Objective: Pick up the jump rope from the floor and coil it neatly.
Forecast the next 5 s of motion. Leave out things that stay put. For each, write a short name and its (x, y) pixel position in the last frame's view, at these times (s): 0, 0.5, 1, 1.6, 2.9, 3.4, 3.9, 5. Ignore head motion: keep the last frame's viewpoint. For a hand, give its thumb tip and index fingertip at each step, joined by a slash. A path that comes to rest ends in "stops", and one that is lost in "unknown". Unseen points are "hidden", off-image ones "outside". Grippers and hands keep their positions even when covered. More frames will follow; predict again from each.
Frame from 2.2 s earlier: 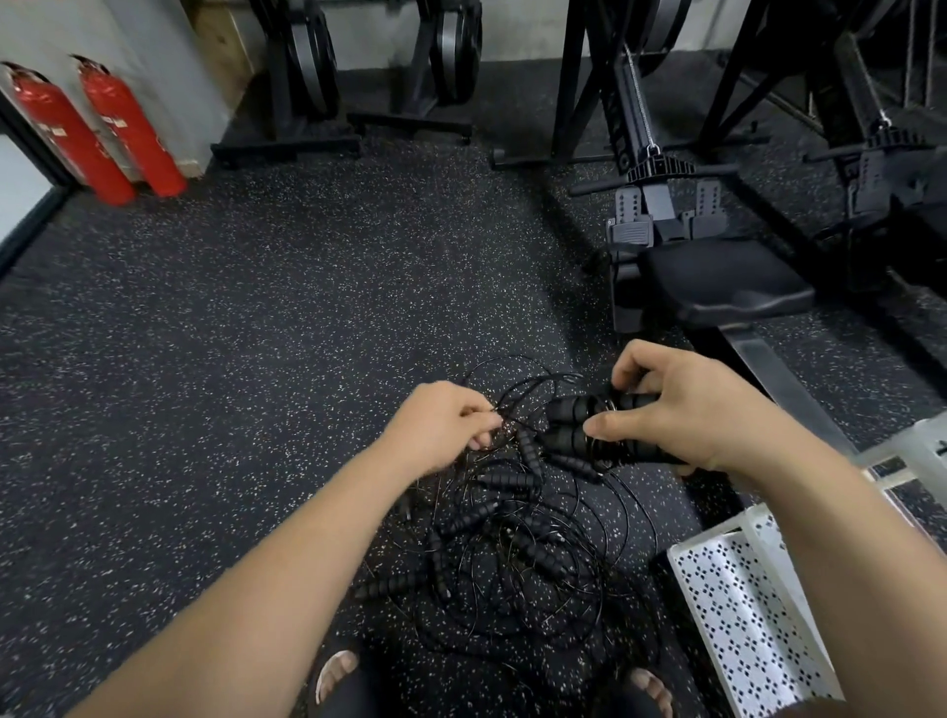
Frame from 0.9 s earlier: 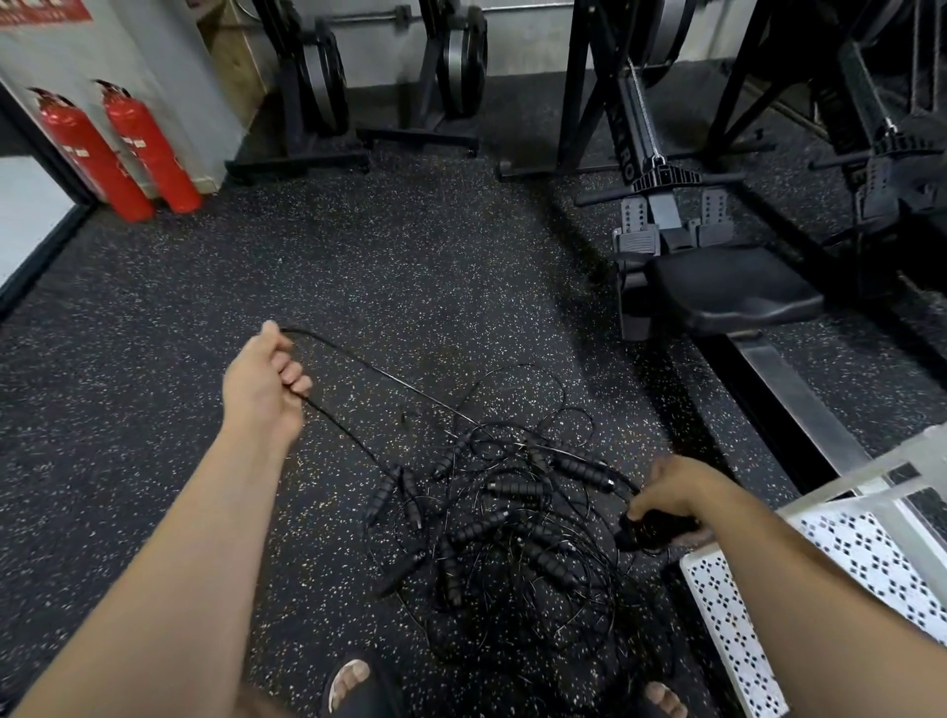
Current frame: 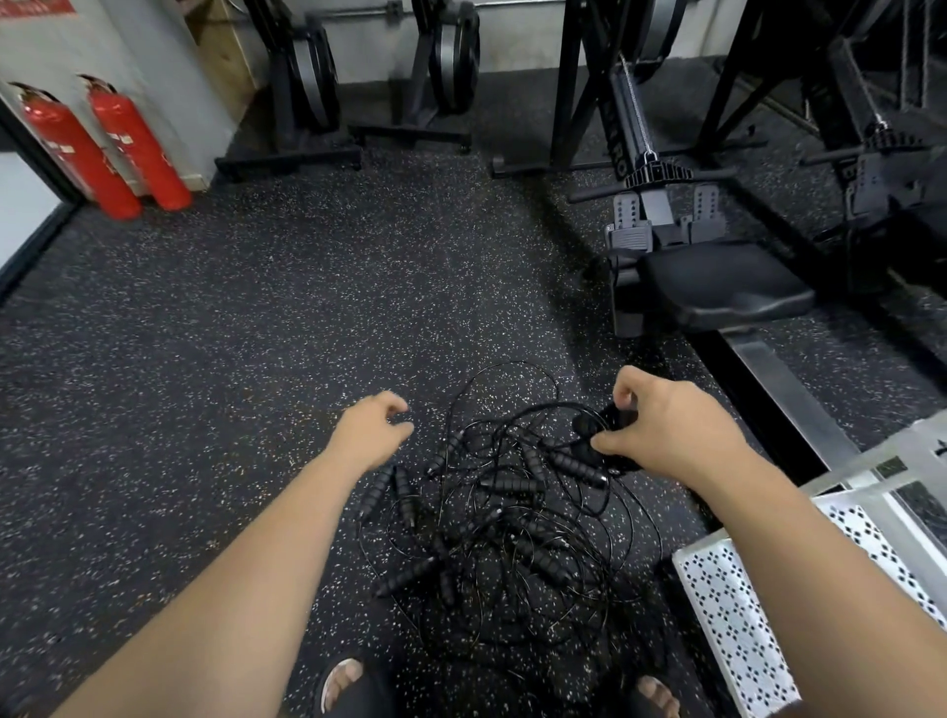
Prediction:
black jump rope with paired handles: (607, 438) (603, 422) (648, 438) (683, 415) (563, 399) (597, 401) (565, 500) (616, 417)
left hand: (411, 423)/(407, 407) (472, 448)/(481, 441) (396, 399)/(403, 398) (292, 453)/(304, 460) (521, 426)/(531, 439) (556, 435)/(546, 457) (571, 487)/(550, 465) (455, 342)/(484, 348)
right hand: (597, 441)/(635, 413) (598, 423)/(641, 396) (644, 431)/(680, 409) (676, 406)/(717, 393) (581, 449)/(561, 375) (583, 438)/(603, 385) (541, 534)/(550, 484) (599, 359)/(575, 372)

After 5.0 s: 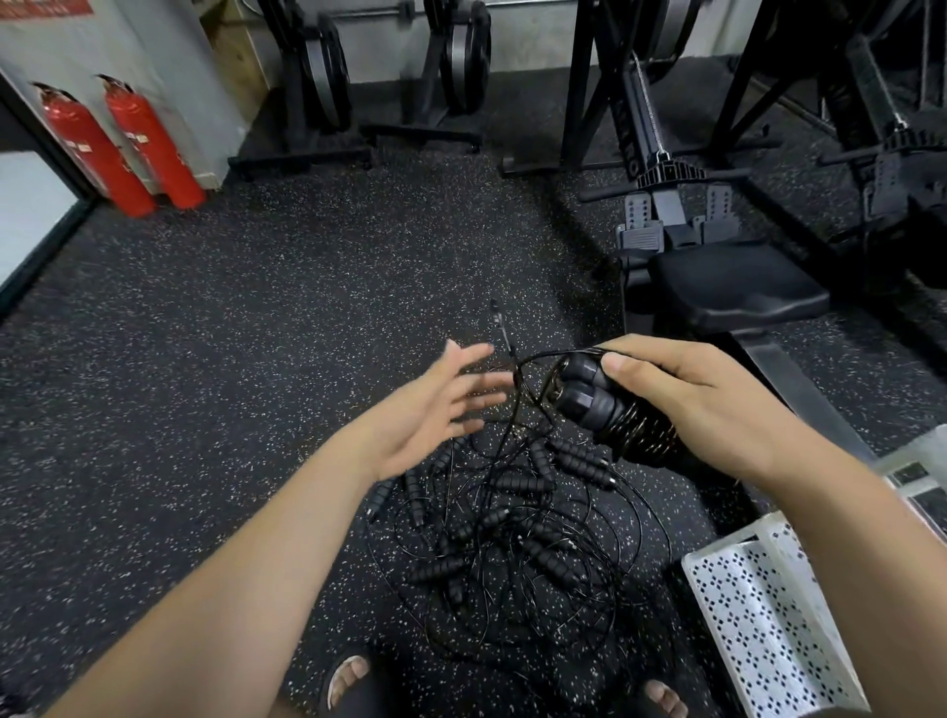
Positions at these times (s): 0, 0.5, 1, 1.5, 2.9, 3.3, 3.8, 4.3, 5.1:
black jump rope with paired handles: (629, 417) (637, 408) (640, 408) (649, 403) (640, 408) (634, 414) (644, 419) (609, 430) (661, 397)
black jump rope with foam grips: (503, 481) (483, 429) (473, 396) (440, 377) (492, 387) (447, 360) (425, 364) (480, 454) (454, 346)
left hand: (466, 340)/(494, 347) (491, 389)/(499, 390) (451, 394)/(458, 394) (385, 387)/(387, 390) (468, 353)/(481, 364) (410, 355)/(429, 364) (312, 396)/(336, 374) (441, 391)/(475, 349) (392, 363)/(406, 377)
right hand: (612, 359)/(587, 371) (626, 342)/(602, 353) (631, 350)/(619, 373) (647, 344)/(641, 373) (634, 349)/(625, 376) (625, 355)/(616, 383) (636, 360)/(633, 390) (596, 374)/(605, 400) (655, 338)/(649, 363)

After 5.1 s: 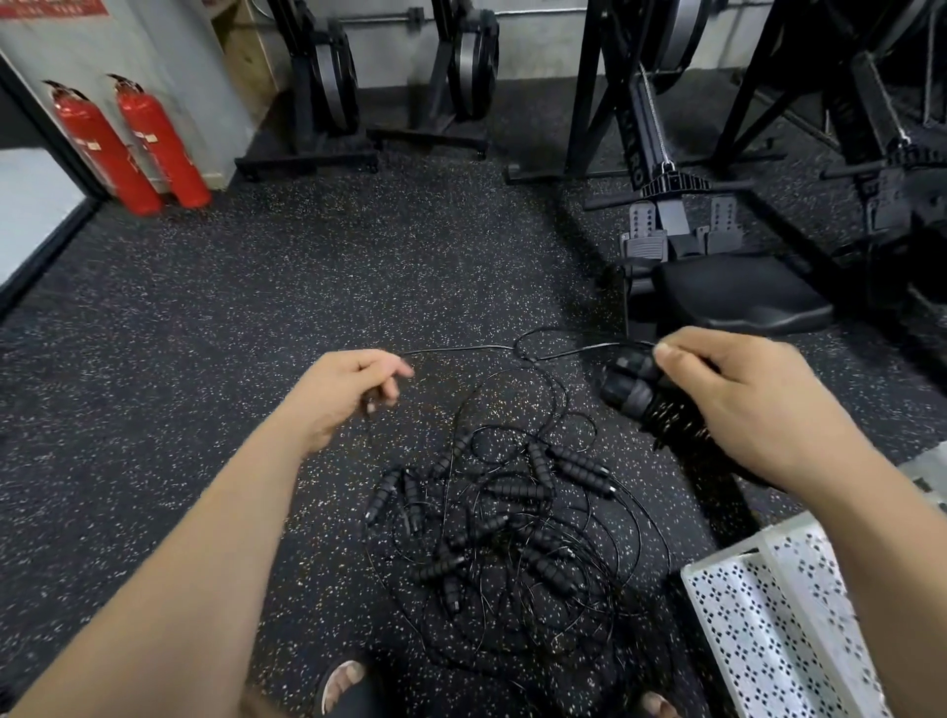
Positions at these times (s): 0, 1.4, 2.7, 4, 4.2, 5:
black jump rope with paired handles: (666, 407) (632, 414) (624, 421) (657, 407) (689, 393) (613, 426)
black jump rope with foam grips: (459, 351) (506, 428) (498, 434) (466, 341) (450, 327) (529, 423)
left hand: (397, 367)/(411, 381) (504, 420)/(513, 405) (485, 394)/(499, 409) (393, 341)/(401, 363) (328, 335)/(343, 353) (522, 376)/(509, 378)
right hand: (661, 348)/(655, 373) (630, 352)/(620, 373) (620, 353)/(612, 378) (658, 342)/(645, 367) (703, 328)/(687, 356) (610, 363)/(605, 385)

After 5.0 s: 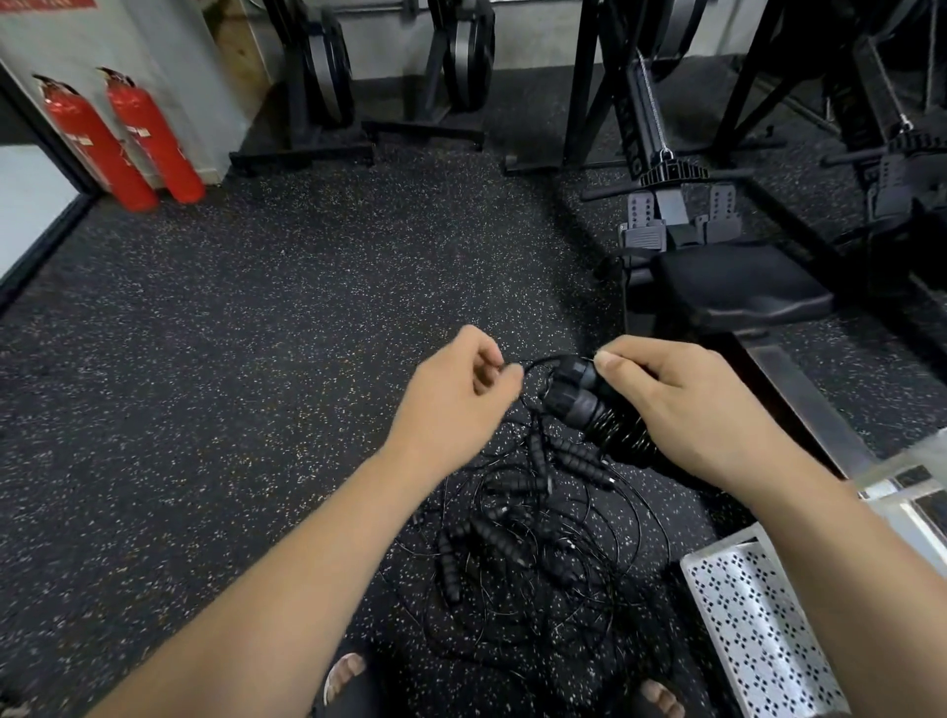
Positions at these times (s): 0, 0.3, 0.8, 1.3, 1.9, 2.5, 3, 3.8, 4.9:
black jump rope with paired handles: (610, 416) (601, 419) (606, 420) (621, 445) (637, 377) (641, 369) (605, 401) (607, 412) (642, 412)
black jump rope with foam grips: (525, 415) (531, 439) (530, 411) (483, 357) (481, 348) (547, 358) (534, 424) (500, 445) (521, 370)
left hand: (518, 367)/(504, 369) (537, 417)/(508, 415) (503, 372)/(512, 390) (391, 302)/(409, 308) (378, 373)/(393, 378) (494, 381)/(513, 356) (531, 388)/(528, 367) (509, 412)/(485, 385) (377, 293)/(386, 235)
right hand: (605, 352)/(601, 375) (597, 354)/(589, 376) (601, 362)/(594, 386) (614, 390)/(616, 418) (650, 312)/(629, 338) (659, 307)/(641, 333) (608, 334)/(594, 357) (604, 349)/(594, 370) (649, 355)/(643, 379)

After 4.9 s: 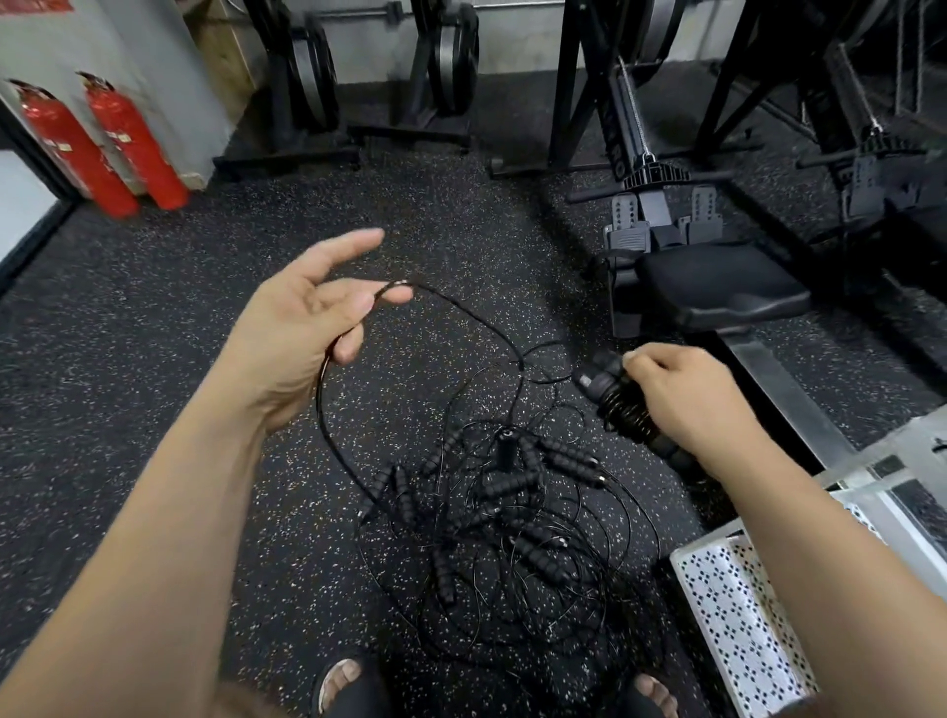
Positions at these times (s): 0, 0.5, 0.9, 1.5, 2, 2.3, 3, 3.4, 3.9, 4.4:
black jump rope with paired handles: (629, 409) (649, 372) (658, 353) (612, 380) (601, 421) (603, 434) (596, 468) (597, 447) (587, 439) (598, 405)
black jump rope with foam grips: (511, 370) (539, 409) (562, 413) (524, 417) (537, 417) (535, 380) (489, 389) (448, 409) (441, 491) hidden
left hand: (366, 296)/(374, 239) (416, 321)/(425, 347) (485, 405)/(482, 411) (508, 332)/(527, 368) (487, 310)/(510, 325) (447, 284)/(477, 292) (381, 254)/(416, 262) (429, 349)/(447, 356) (498, 404)/(525, 334) (533, 388)/(534, 411)
right hand: (635, 353)/(629, 376) (670, 314)/(646, 338) (685, 298)/(659, 317) (624, 310)/(601, 333) (591, 365)/(579, 386) (596, 393)/(592, 415) (607, 427)/(597, 450) (587, 408)/(591, 435) (562, 392)/(548, 412) (575, 347)/(558, 377)

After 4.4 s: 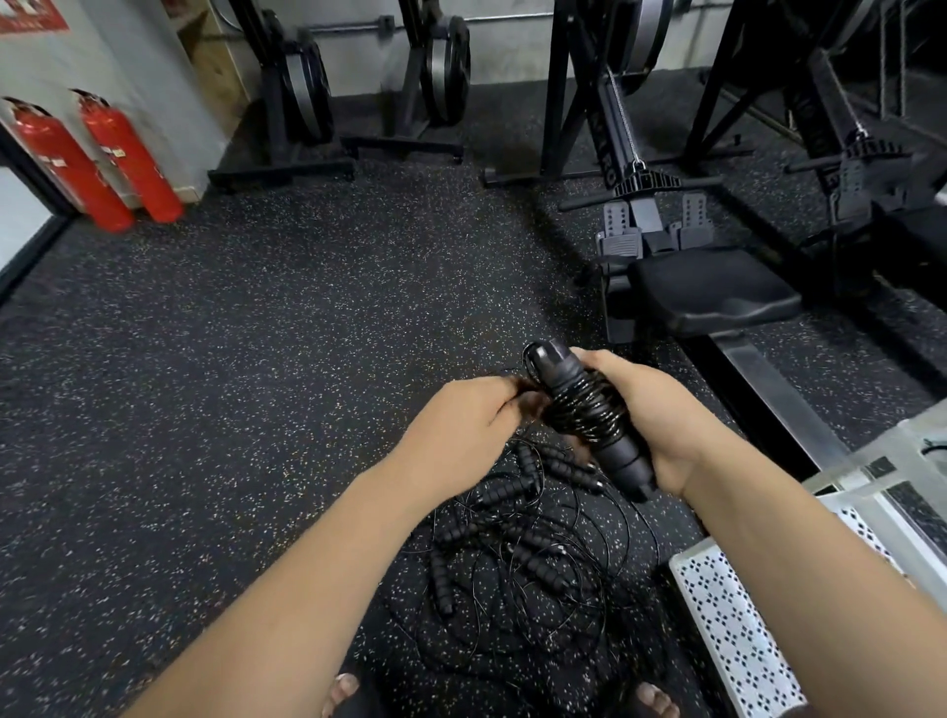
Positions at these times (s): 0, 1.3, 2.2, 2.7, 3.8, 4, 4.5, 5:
black jump rope with paired handles: (589, 413) (581, 371) (619, 331) (605, 335) (586, 345) (574, 346) (577, 347) (675, 353)
left hand: (524, 397)/(526, 421) (555, 399)/(568, 414) (551, 406)/(570, 412) (550, 416)/(579, 406) (527, 417)/(521, 379) (521, 422)/(517, 390) (514, 403)/(518, 379) (632, 386)/(621, 367)
right hand: (564, 356)/(549, 386) (562, 358)/(563, 355) (560, 341)/(634, 317) (544, 343)/(623, 306) (554, 369)/(601, 325) (545, 377)/(593, 328) (544, 375)/(593, 330) (647, 375)/(680, 349)

